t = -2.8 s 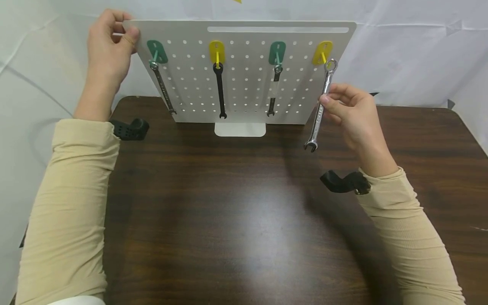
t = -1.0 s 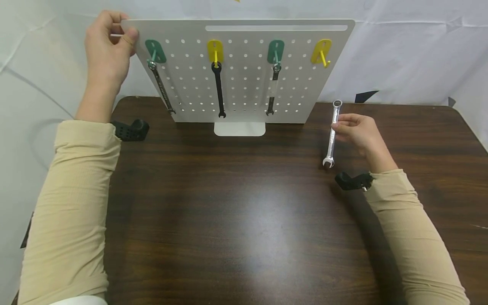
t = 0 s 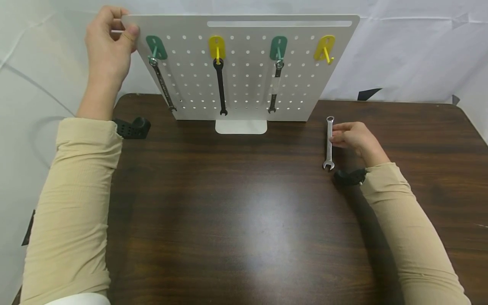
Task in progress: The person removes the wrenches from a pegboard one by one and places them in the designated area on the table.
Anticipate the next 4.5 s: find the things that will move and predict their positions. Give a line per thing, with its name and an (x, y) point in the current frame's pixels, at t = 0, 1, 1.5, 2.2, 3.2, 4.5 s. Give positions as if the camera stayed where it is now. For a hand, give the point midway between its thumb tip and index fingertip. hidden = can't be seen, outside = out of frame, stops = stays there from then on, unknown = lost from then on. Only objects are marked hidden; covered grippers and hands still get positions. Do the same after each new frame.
right hand: (328, 134) (327, 132) (310, 117) (281, 100) (276, 100) (279, 98)

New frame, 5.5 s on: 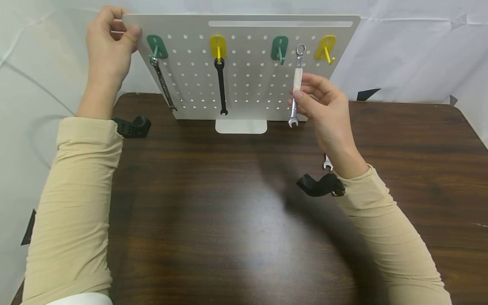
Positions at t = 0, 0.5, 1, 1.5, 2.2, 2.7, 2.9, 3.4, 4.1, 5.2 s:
small silver wrench with white label: (297, 86) (322, 88) (341, 98) (342, 117) (341, 131) (339, 139) (338, 140) (339, 142) (339, 144) (337, 147)
right hand: (295, 89) (319, 90) (338, 98) (338, 116) (334, 132) (333, 138) (332, 140) (335, 141) stops

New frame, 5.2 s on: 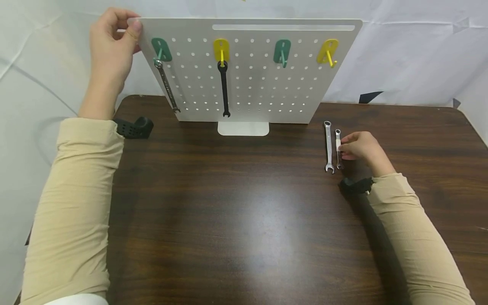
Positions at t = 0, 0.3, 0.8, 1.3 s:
right hand: (337, 145) (339, 140) (315, 123) (276, 110)

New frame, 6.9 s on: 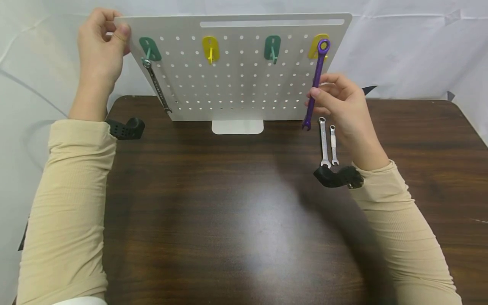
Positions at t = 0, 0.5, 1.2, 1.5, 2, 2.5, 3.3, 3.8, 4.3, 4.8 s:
purple wrench: (315, 86) (339, 99) (350, 125) (349, 133) (347, 144) (345, 145) stops
right hand: (311, 90) (334, 102) (344, 127) (343, 135) (343, 142) (342, 144) (341, 145) (342, 136) (314, 121) (266, 118)

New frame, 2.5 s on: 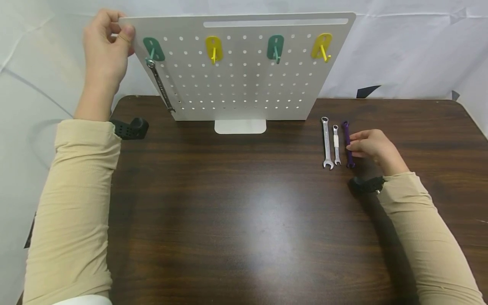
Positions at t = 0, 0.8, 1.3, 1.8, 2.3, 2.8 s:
right hand: (346, 144) (345, 145) (345, 136) (317, 120) (268, 117) (221, 107)

